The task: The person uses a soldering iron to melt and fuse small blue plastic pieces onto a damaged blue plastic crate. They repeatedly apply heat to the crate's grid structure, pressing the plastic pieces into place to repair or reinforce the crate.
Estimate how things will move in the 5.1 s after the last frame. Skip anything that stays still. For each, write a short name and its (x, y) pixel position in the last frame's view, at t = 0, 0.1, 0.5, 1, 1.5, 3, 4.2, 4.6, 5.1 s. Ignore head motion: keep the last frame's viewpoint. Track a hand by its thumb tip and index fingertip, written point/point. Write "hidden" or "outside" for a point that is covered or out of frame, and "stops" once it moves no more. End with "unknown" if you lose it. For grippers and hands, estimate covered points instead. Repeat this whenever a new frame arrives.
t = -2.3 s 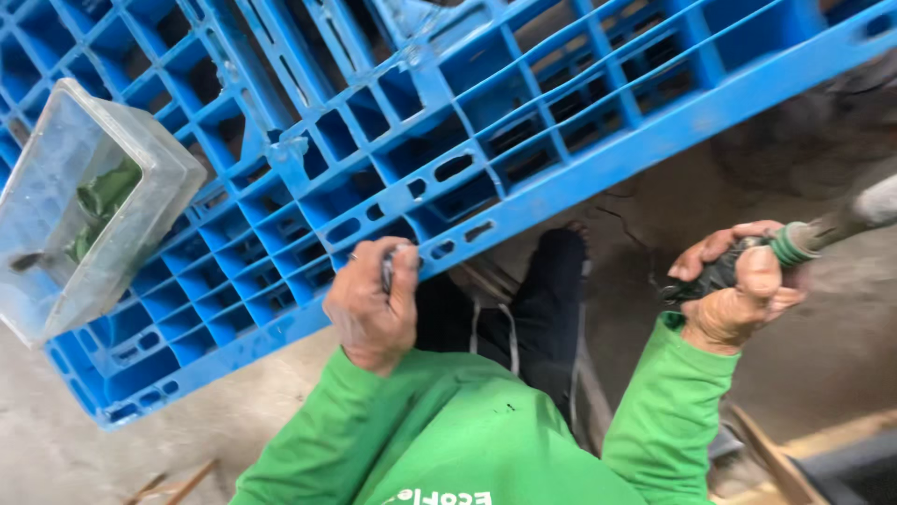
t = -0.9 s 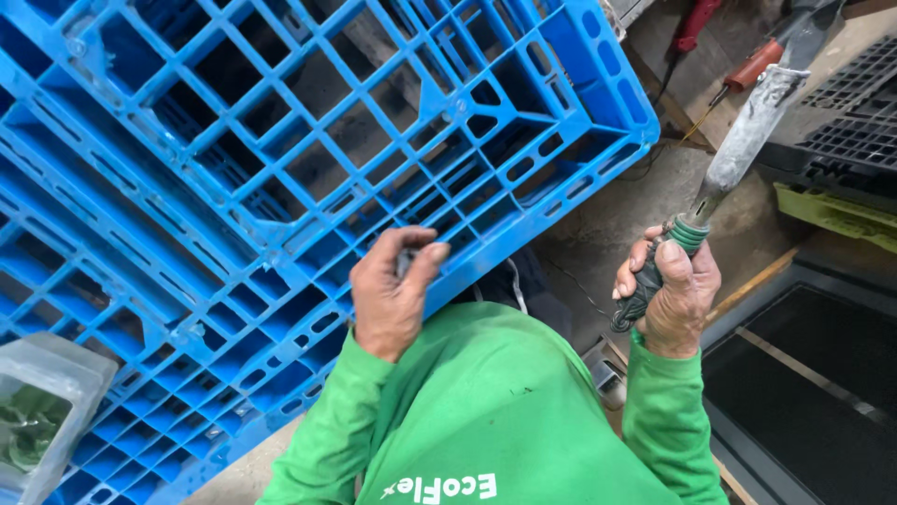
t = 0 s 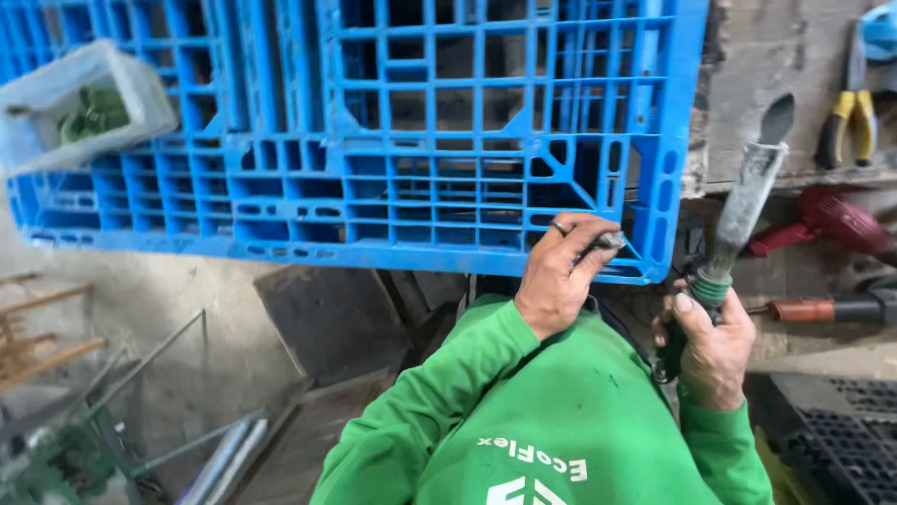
soldering iron with green handle: (723, 257) (670, 231) (533, 210) (336, 275) (326, 265) (513, 259) (606, 284) (622, 269) (639, 268)
clear plastic tub with green cloth: (84, 109) (84, 109) (84, 109) (84, 109) (84, 109) outside outside stops
small grey rag wad: (605, 241) (564, 239) (401, 247) (220, 277) (59, 257) outside outside stops
small blue plastic scrap: hidden hidden hidden hidden hidden hidden (845, 51) (819, 61) (782, 70)
left hand: (606, 254)/(608, 226) (564, 249)/(566, 219) (389, 260)/(369, 241) (185, 294)/(156, 281) outside/(16, 322) outside (829, 66)/(889, 23) (809, 54)/(843, 29) (780, 79)/(800, 53)
right hand: (678, 299)/(682, 286) (641, 279)/(644, 265) (523, 263)/(529, 250) (343, 320)/(349, 305) (327, 307)/(337, 290) (490, 305)/(505, 293) (571, 304)/(562, 284) (588, 290)/(577, 273) (605, 289)/(589, 269)

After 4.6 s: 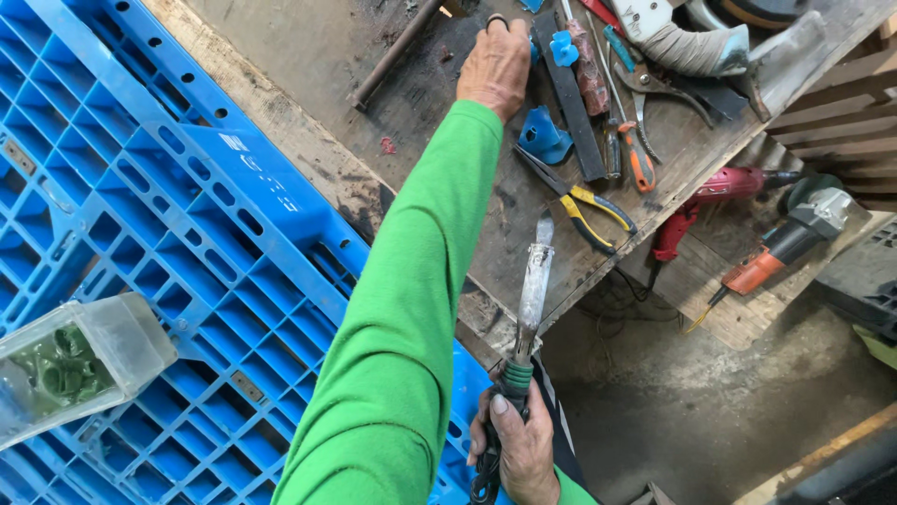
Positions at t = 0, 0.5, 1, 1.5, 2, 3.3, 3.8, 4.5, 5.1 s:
soldering iron with green handle: (523, 345) (531, 337) (528, 337) (528, 335) (529, 331) (578, 397) (454, 429) (349, 439) (337, 478)
rounded blue plastic patch: (552, 146) (552, 146) (552, 146) (552, 146) (552, 146) (488, 203) outside outside outside
blue plastic scrap with hole: (537, 129) (537, 129) (537, 129) (507, 118) (525, 111) (507, 193) hidden hidden hidden
small blue plastic scrap: (533, 49) (510, 86) hidden hidden hidden (462, 136) hidden hidden hidden
left hand: (521, 53)/(519, 24) (513, 94)/(505, 69) (539, 148)/(549, 88) (510, 101)/(507, 91) (514, 109)/(521, 76) (504, 157)/(505, 147) (314, 400)/(317, 366) outside outside
right hand: (498, 399)/(495, 376) (507, 391)/(499, 368) (504, 392)/(496, 367) (506, 389)/(497, 365) (507, 385)/(499, 360) (545, 452)/(543, 415) outside/(472, 467) (378, 500)/(380, 447) outside/(354, 476)

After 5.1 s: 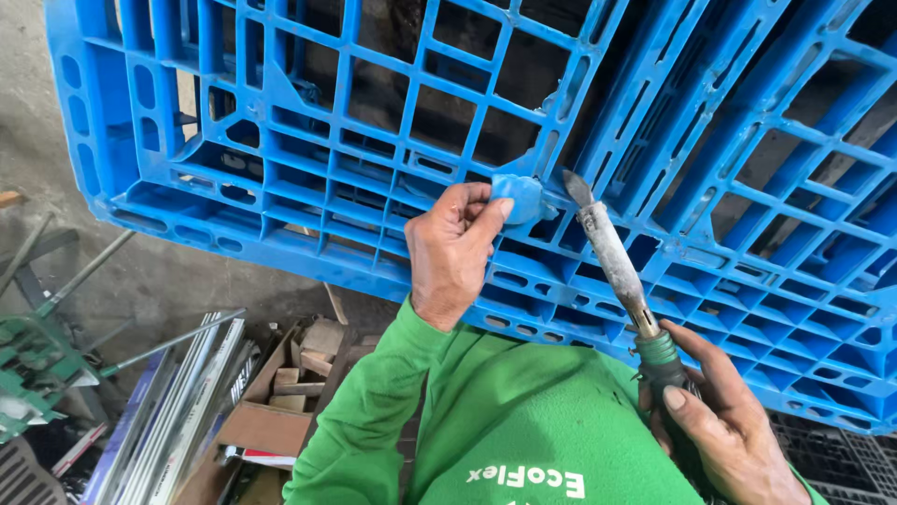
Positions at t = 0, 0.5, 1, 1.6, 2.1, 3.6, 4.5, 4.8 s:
soldering iron with green handle: (641, 311) (676, 335) (687, 336) (682, 331) (697, 316) (679, 312) (688, 325) (673, 326)
rounded blue plastic patch: (516, 198) (569, 220) (567, 209) (580, 222) (570, 225) (545, 228) stops
left hand: (507, 206)/(499, 198) (557, 225)/(547, 228) (555, 223)/(544, 220) (564, 232)/(555, 210) (556, 233)/(547, 211) (537, 234)/(526, 202) stops
right hand: (669, 399)/(663, 333) (708, 422)/(697, 371) (727, 419)/(715, 362) (715, 408)/(722, 344) (748, 390)/(749, 324) (721, 384)/(721, 307) (737, 403)/(732, 334) (727, 410)/(713, 335)

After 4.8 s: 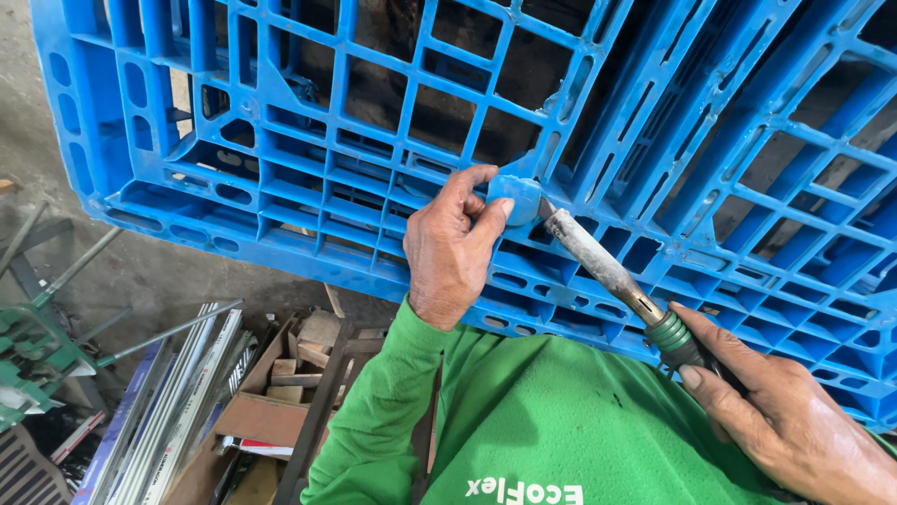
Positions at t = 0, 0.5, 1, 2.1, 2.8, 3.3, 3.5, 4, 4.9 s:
soldering iron with green handle: (641, 303) (662, 304) (641, 309) (634, 317) (642, 327) (636, 330) (631, 332) (613, 326) (627, 313)
rounded blue plastic patch: (514, 199) (518, 197) (528, 205) (537, 205) (537, 206) (541, 209) (539, 201) (534, 192) (524, 190)
left hand: (507, 204)/(493, 172) (513, 207)/(505, 211) (523, 211)/(510, 224) (534, 208)/(523, 195) (522, 211)/(517, 210) (527, 216)/(522, 214) (527, 206)/(520, 209) (526, 199)/(518, 202) (522, 194)/(509, 197)
right hand: (689, 385)/(679, 311) (702, 388)/(696, 324) (687, 391)/(676, 324) (651, 389)/(670, 331) (668, 411)/(672, 353) (662, 420)/(664, 363) (658, 417)/(654, 356) (646, 410)/(649, 348) (653, 389)/(668, 328)

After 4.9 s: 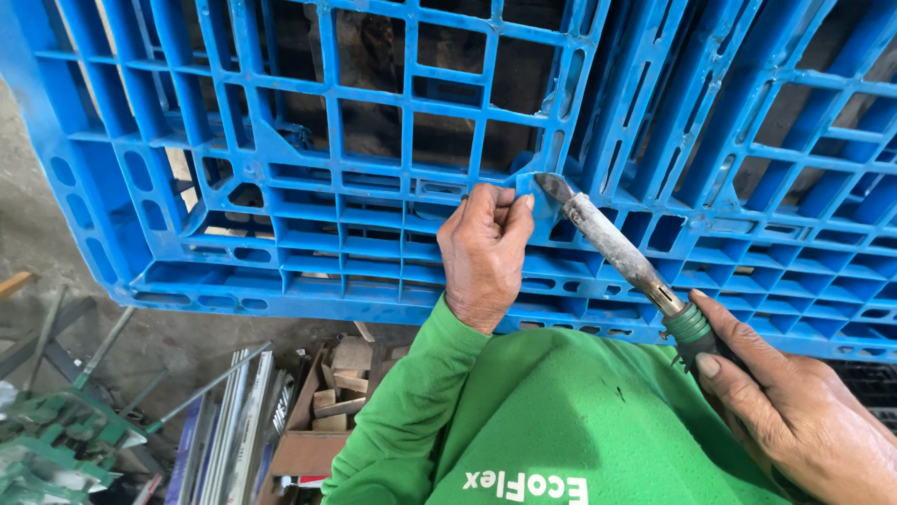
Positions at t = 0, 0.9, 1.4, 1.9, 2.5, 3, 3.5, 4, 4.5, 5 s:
soldering iron with green handle: (659, 292) (663, 261) (656, 250) (659, 244) (669, 277) (675, 265) (681, 261) (659, 281) stops
rounded blue plastic patch: (531, 192) (510, 191) (506, 190) (501, 187) (502, 182) (508, 181) (508, 187) (520, 188) (528, 191) (525, 196)
left hand: (530, 197)/(517, 201) (504, 198)/(494, 193) (501, 196)/(489, 195) (497, 196)/(486, 194) (500, 197)/(488, 191) (523, 222)/(494, 174) (514, 211)/(488, 164) (509, 195)/(495, 176) (517, 202)/(502, 181) (511, 187)/(510, 187)
right hand: (701, 365)/(706, 300) (721, 321)/(713, 264) (706, 317)/(706, 247) (705, 309)/(703, 235) (713, 358)/(717, 284) (715, 344)/(724, 269) (729, 348)/(731, 275) (706, 358)/(707, 289) (695, 344)/(696, 281) (696, 347)/(694, 285)

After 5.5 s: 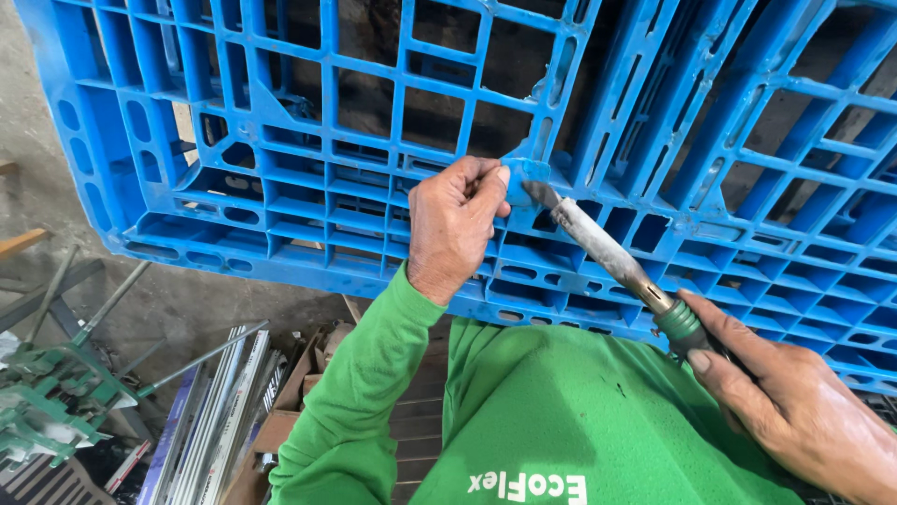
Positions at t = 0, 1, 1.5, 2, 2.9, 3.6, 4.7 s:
soldering iron with green handle: (649, 293) (681, 272) (672, 277) (656, 285) (647, 278) (642, 280) (592, 300)
rounded blue plastic patch: (524, 181) (518, 170) (529, 167) (525, 159) (522, 156) (516, 143) (518, 142)
left hand: (505, 169)/(508, 172) (508, 185)/(505, 169) (515, 164)/(510, 153) (511, 156)/(508, 140) (508, 154)/(505, 147) (499, 144)/(498, 137) (502, 139)/(502, 134)
right hand: (692, 357)/(688, 289) (717, 359)/(715, 293) (699, 355)/(695, 288) (682, 370)/(682, 298) (691, 358)/(701, 289) (685, 353)/(690, 293) (619, 374)/(629, 308)

